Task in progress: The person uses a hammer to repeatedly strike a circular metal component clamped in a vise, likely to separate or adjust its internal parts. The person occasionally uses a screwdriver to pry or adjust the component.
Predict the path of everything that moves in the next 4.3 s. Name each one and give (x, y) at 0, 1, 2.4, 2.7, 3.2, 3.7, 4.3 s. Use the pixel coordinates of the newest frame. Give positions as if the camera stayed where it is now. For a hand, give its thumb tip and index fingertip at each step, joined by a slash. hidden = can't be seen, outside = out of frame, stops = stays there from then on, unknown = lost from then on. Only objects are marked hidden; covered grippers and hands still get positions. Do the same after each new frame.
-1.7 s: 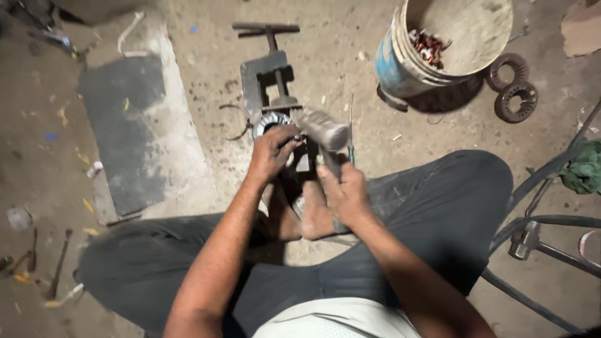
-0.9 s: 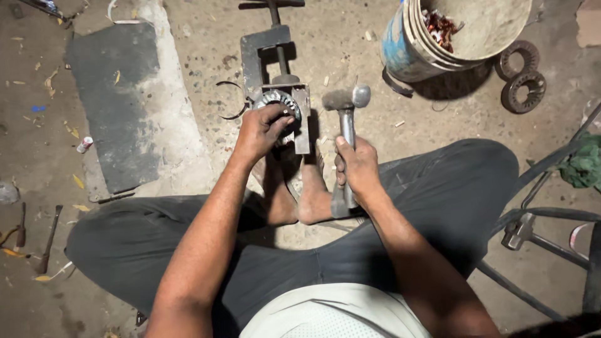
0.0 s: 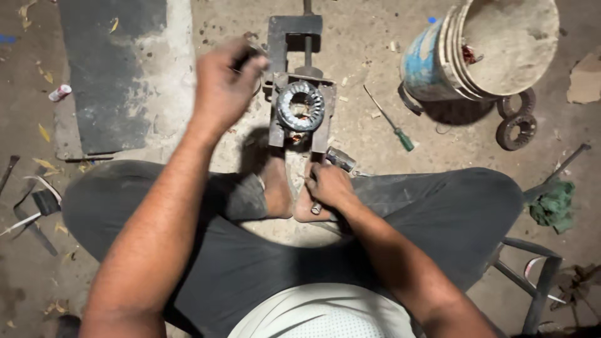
steel hammer: (332, 171) (328, 181) (333, 176) (340, 168) (395, 164) (380, 149) (333, 146)
thin metal punch: (254, 56) (264, 83) (303, 114) (306, 110) (329, 104) (317, 104) (296, 88)
left hand: (263, 61)/(256, 59) (263, 92)/(254, 88) (289, 130)/(294, 123) (299, 128)/(300, 118) (330, 116)/(331, 101) (323, 112)/(322, 99) (292, 88)/(293, 82)
right hand: (309, 181)/(316, 174) (402, 175)/(411, 162) (325, 176)/(333, 176) (335, 161)/(334, 165) (379, 155)/(379, 163) (368, 147)/(367, 153) (332, 148)/(338, 143)

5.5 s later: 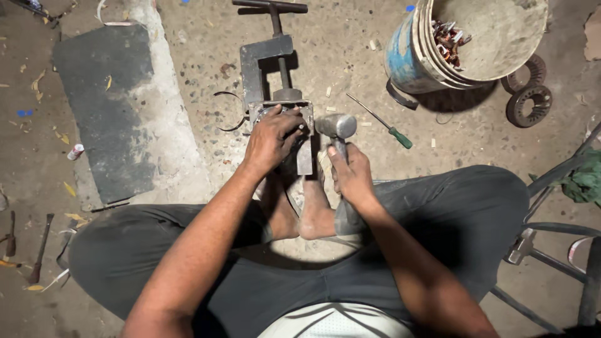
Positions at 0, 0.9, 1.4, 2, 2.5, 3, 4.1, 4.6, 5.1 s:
steel hammer: (340, 148) (347, 143) (344, 144) (338, 161) (345, 162) (335, 166) (345, 150) (320, 150) (346, 140)
thin metal punch: (300, 127) (292, 117) (292, 120) (302, 135) (301, 136) (300, 131) (279, 107) (276, 112) (267, 113)
left hand: (300, 132)/(302, 119) (295, 124)/(293, 116) (300, 131)/(295, 123) (302, 143)/(304, 130) (299, 143)/(302, 129) (298, 147)/(300, 135) (277, 116)/(274, 108) (277, 113)/(260, 101) (269, 114)/(254, 112)
right hand: (331, 149)/(332, 157) (340, 143)/(336, 155) (336, 144)/(336, 157) (332, 166)/(334, 157) (335, 168)/(334, 174) (325, 171)/(327, 167) (339, 150)/(334, 159) (316, 153)/(324, 153) (337, 138)/(338, 152)

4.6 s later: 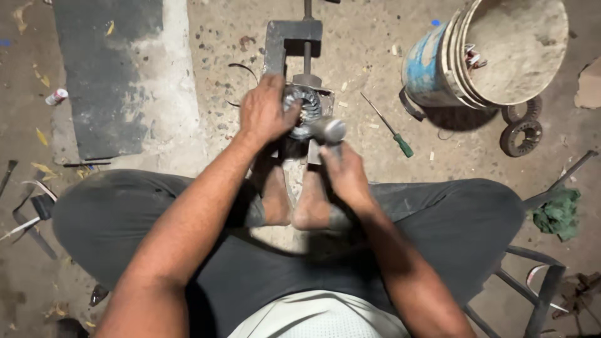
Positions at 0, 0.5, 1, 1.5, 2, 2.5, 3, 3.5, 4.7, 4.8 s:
steel hammer: (332, 147) (358, 143) (359, 140) (362, 146) (366, 142) (365, 143) (377, 150) (366, 144) stops
thin metal punch: (296, 102) (285, 102) (282, 104) (278, 79) (316, 106) (321, 109) (329, 119) (327, 113) (286, 110) (289, 113)
left hand: (296, 104)/(282, 89) (287, 103)/(271, 99) (289, 107)/(270, 106) (286, 86)/(279, 82) (321, 115)/(319, 104) (324, 120)/(324, 107) (320, 128)/(327, 115) (319, 125)/(325, 112) (289, 110)/(272, 98) (289, 112)/(271, 103)
right hand: (328, 150)/(334, 152) (350, 139)/(348, 153) (353, 137)/(346, 150) (351, 144)/(353, 147) (359, 141)/(351, 151) (358, 142)/(351, 153) (360, 147)/(357, 149) (352, 146)/(350, 156) (359, 143)/(350, 155) (357, 142)/(348, 154)

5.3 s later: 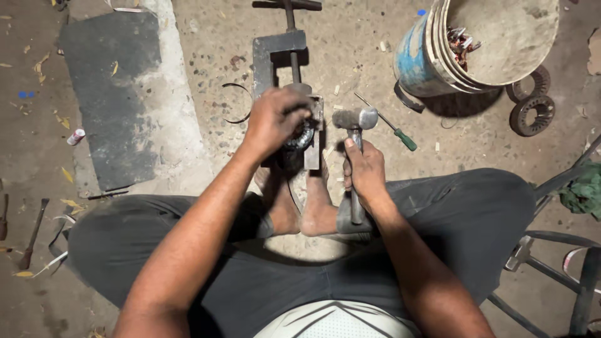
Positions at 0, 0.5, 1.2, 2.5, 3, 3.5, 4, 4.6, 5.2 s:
thin metal punch: (306, 111) (300, 100) (299, 107) (294, 105) (306, 117) (310, 123) (307, 107) (310, 116) (314, 116)
left hand: (305, 111)/(305, 100) (308, 113)/(301, 96) (309, 115)/(304, 103) (303, 116)/(297, 112) (312, 125)/(309, 114) (307, 132)/(310, 118) (312, 118)/(305, 108) (313, 123)/(312, 111) (312, 125)/(311, 112)
right hand: (349, 140)/(343, 153) (341, 144)/(339, 156) (337, 144)/(336, 153) (348, 145)/(351, 140) (346, 146)/(348, 141) (350, 139)/(352, 152) (348, 143)/(346, 155) stops

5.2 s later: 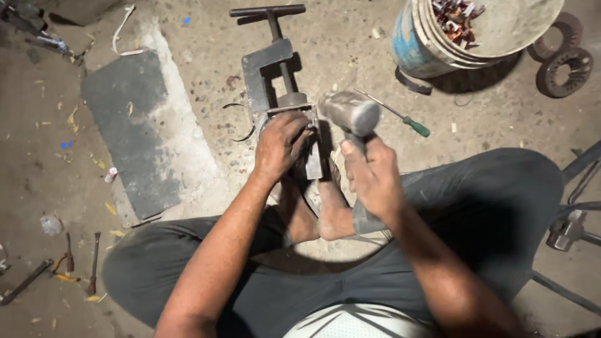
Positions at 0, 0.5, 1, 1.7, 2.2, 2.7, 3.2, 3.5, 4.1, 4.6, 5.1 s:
steel hammer: (355, 139) (350, 143) (355, 143) (353, 146) (340, 157) (342, 152) (361, 143) (358, 143) (342, 152) (369, 135) (360, 171)
thin metal punch: (309, 127) (307, 129) (293, 119) (302, 127) (305, 135) (303, 134) (298, 125) (298, 126) (306, 138) (270, 117) (250, 109)
left hand: (308, 135)/(305, 123) (311, 134)/(308, 123) (299, 128)/(292, 116) (304, 137)/(299, 123) (302, 144)/(303, 127) (303, 144)/(301, 128) (303, 135)/(297, 120) (303, 137)/(300, 124) (305, 148)/(307, 133) (275, 119)/(272, 117) (251, 117)/(250, 111)
right hand: (343, 149)/(343, 161) (342, 149)/(343, 162) (346, 147)/(347, 157) (346, 148)/(346, 159) (332, 163)/(336, 165) (333, 157)/(335, 161) (354, 146)/(352, 156) (351, 147)/(349, 157) (336, 156)/(337, 160) (360, 147)/(359, 151) (350, 179)/(357, 167)

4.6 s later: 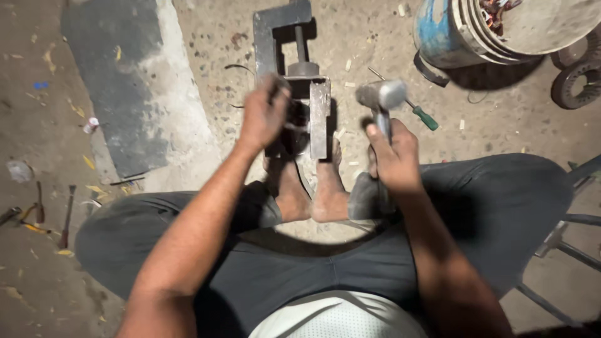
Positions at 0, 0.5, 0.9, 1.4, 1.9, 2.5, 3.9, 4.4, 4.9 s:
steel hammer: (382, 122) (356, 159) stops
round slotted motor stator with copper windings: (295, 122) (295, 122) (295, 122) (299, 95) (307, 142) (264, 249) (204, 81) (256, 121) (275, 117)
thin metal punch: (279, 88) (255, 76) (267, 86) (266, 80) (250, 78) hidden hidden hidden hidden
bunch of copper wire scraps: hidden hidden hidden hidden hidden (325, 177) (323, 210) hidden hidden
left hand: (285, 91)/(281, 88) (255, 85)/(255, 79) (260, 90)/(258, 81) (261, 89)/(261, 82) (252, 83)/(252, 77) (290, 181)/(285, 134) (244, 88)/(251, 72) (304, 118)/(254, 65) (311, 130)/(276, 64)
right hand: (370, 134)/(368, 138) (346, 165)/(354, 154) (314, 159)/(320, 140) (310, 104)/(307, 105) (319, 139)/(324, 148) (320, 185)/(319, 184) (327, 197)/(325, 194) (524, 25)/outside (422, 103)/(434, 90)

